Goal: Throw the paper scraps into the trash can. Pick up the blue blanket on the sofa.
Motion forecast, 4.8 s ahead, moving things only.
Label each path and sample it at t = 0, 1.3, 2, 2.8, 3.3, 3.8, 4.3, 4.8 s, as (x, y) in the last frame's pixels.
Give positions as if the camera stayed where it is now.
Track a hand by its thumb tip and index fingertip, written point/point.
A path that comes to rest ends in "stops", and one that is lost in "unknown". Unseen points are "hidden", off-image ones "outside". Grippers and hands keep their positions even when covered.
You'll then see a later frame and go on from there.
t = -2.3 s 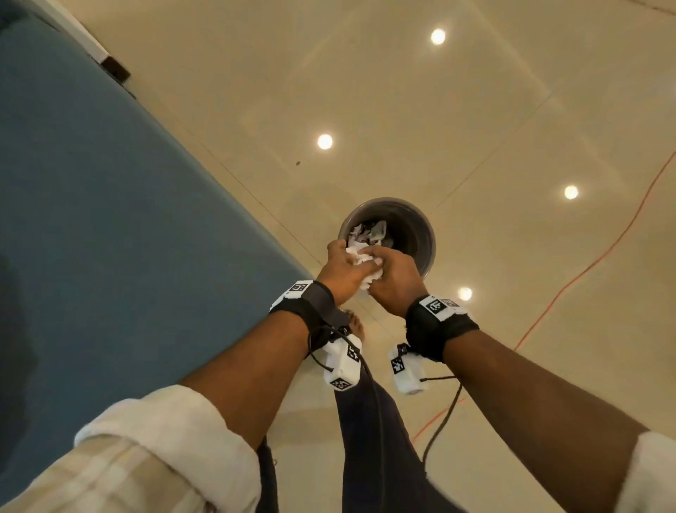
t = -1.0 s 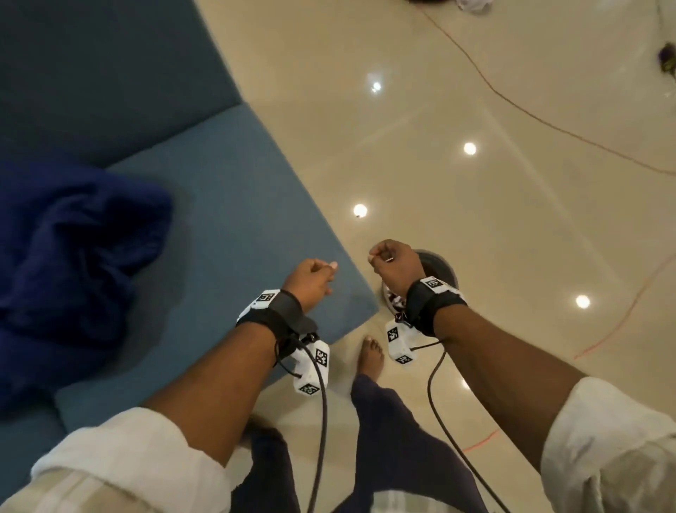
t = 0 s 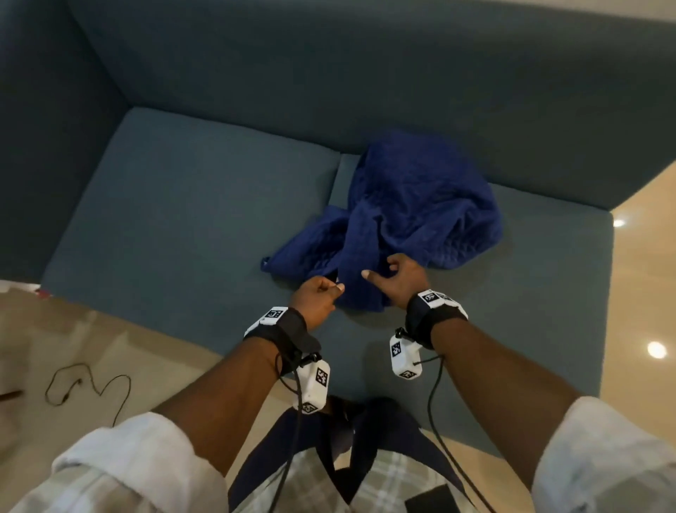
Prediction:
blue quilted blanket: (401, 217) (341, 196) (269, 178) (258, 143) (245, 121) (329, 147) (307, 179) (350, 160)
left hand: (341, 285)/(334, 293) (270, 182)/(268, 199) (176, 98)/(178, 87) outside (160, 35)/(85, 46) (135, 39)/(148, 43) outside (247, 129)/(244, 116)
right hand: (365, 274)/(386, 263) (269, 133)/(276, 168) outside outside outside outside (242, 56)/(258, 58) outside

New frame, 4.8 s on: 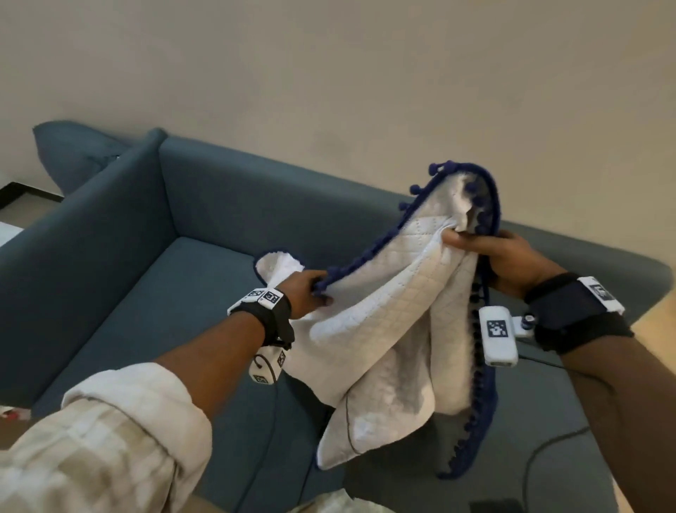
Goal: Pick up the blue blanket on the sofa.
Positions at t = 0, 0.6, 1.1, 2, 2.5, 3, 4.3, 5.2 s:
blue quilted blanket: (396, 323) (414, 343) (406, 336) (402, 361) (422, 333) (440, 361) (292, 409) (292, 371)
left hand: (332, 303)/(326, 291) (388, 239)/(388, 242) (355, 272)/(352, 254) (392, 248)/(382, 237) (356, 322)/(333, 263) (324, 288)/(325, 276) (188, 329)/(177, 345) (175, 409)/(175, 417)
right hand: (448, 245)/(430, 237) (391, 273)/(398, 237) (410, 251)/(417, 256) (369, 258)/(364, 237) (457, 251)/(455, 249) (534, 337)/(548, 340) (277, 370)/(268, 378) (304, 213)/(300, 204)

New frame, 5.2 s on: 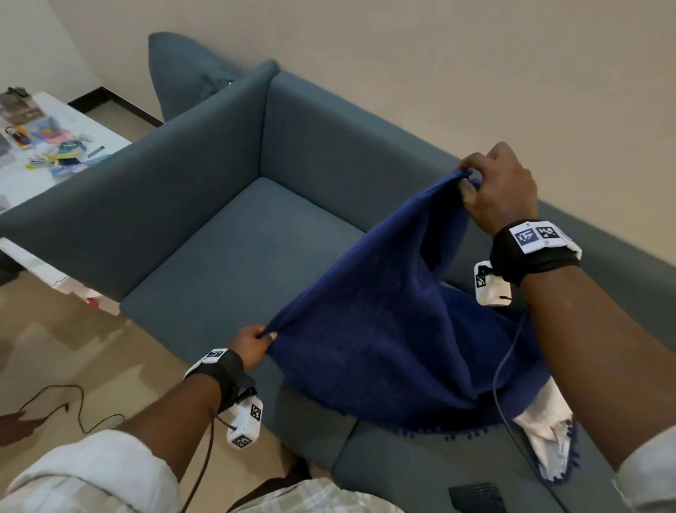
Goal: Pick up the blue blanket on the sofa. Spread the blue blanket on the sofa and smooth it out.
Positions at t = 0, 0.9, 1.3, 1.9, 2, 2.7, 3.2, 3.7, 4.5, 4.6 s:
blue quilted blanket: (407, 333) (368, 351) (354, 326) (279, 282) (265, 275) (251, 271) (246, 261) (241, 251) (248, 267) (248, 265)
left hand: (273, 338)/(273, 345) (209, 359)/(206, 351) (182, 322)/(180, 328) (143, 283)/(142, 292) (137, 276)/(136, 289) (141, 292)/(139, 300) (123, 280)/(126, 296) (148, 279)/(143, 287) (171, 258)/(160, 268) (168, 266)/(152, 274)
right hand: (466, 182)/(460, 172) (418, 295)/(414, 285) (397, 229)/(384, 223) (300, 189)/(304, 192) (283, 178)/(287, 181) (263, 191)/(277, 188) (258, 169)/(257, 169) (256, 166)/(258, 162) (232, 189)/(245, 185) (240, 191)/(252, 181)

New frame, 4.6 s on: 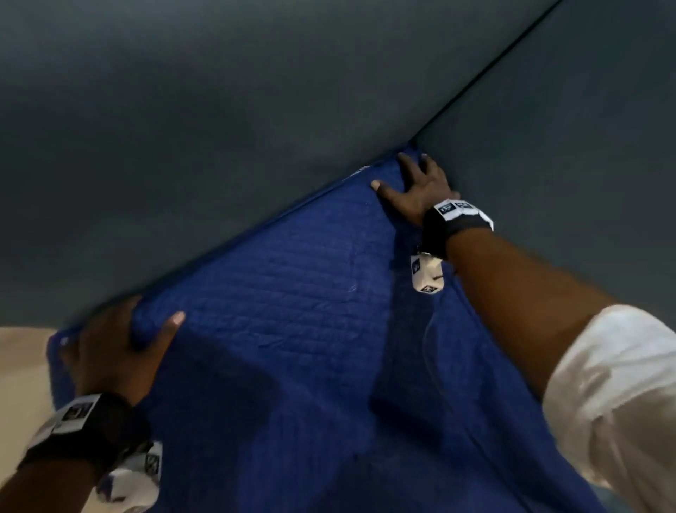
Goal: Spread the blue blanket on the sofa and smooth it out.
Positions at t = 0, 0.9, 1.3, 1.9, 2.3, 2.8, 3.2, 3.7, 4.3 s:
blue quilted blanket: (343, 376) (321, 372) (314, 359) (335, 358) (338, 371) (333, 380) (329, 379) (360, 426) outside
left hand: (176, 314)/(140, 306) (236, 263)/(232, 252) (219, 252)/(221, 263) (147, 294)/(144, 306) (123, 314)/(100, 319) (114, 357)/(86, 374) unknown
right hand: (374, 185)/(396, 161) (239, 258)/(238, 251) (290, 207)/(301, 214) (369, 166)/(379, 167) (366, 154)/(376, 144) (407, 180)/(430, 177) (397, 176)/(429, 170) (489, 340)/(504, 313) outside

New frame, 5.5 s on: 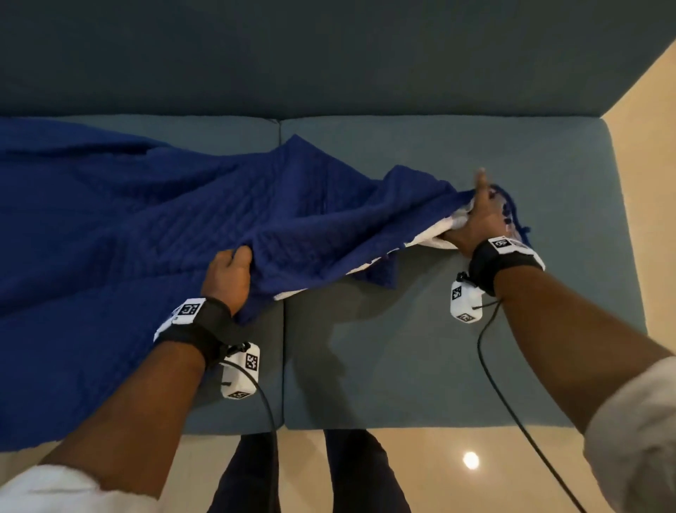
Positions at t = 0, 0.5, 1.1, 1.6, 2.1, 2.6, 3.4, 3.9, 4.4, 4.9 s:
blue quilted blanket: (211, 238) (226, 187) (263, 304) (284, 321) (374, 307) (362, 342) (420, 304) hidden hidden hidden
left hand: (244, 247)/(249, 269) (220, 173)/(219, 233) (307, 401)/(287, 395) (450, 436)/(437, 456) (518, 401)/(504, 399) (557, 484)/(524, 472) (559, 460)/(500, 450) unknown
right hand: (437, 225)/(477, 179) outside (514, 391)/(514, 376) (497, 399)/(505, 394) (590, 371)/(578, 363) (513, 230)/(488, 232) outside/(666, 215) unknown

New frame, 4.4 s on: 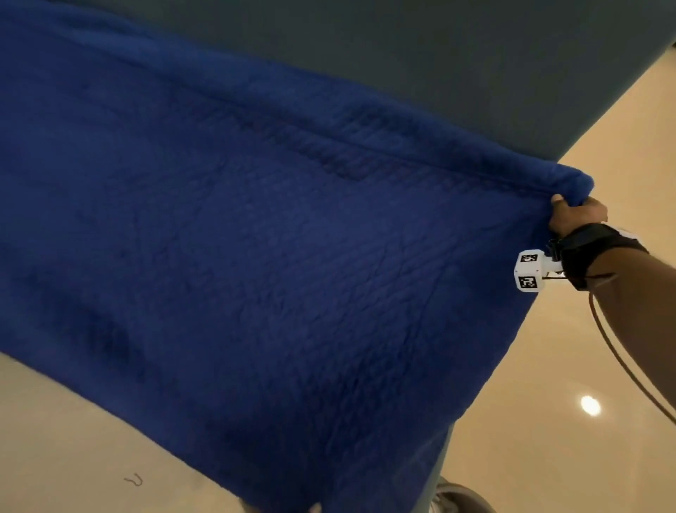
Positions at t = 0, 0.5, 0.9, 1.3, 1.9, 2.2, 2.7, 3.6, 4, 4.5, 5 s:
blue quilted blanket: hidden hidden hidden (281, 274) (286, 279) (271, 261) (287, 244) (313, 228) (308, 245) (318, 249) (262, 266)

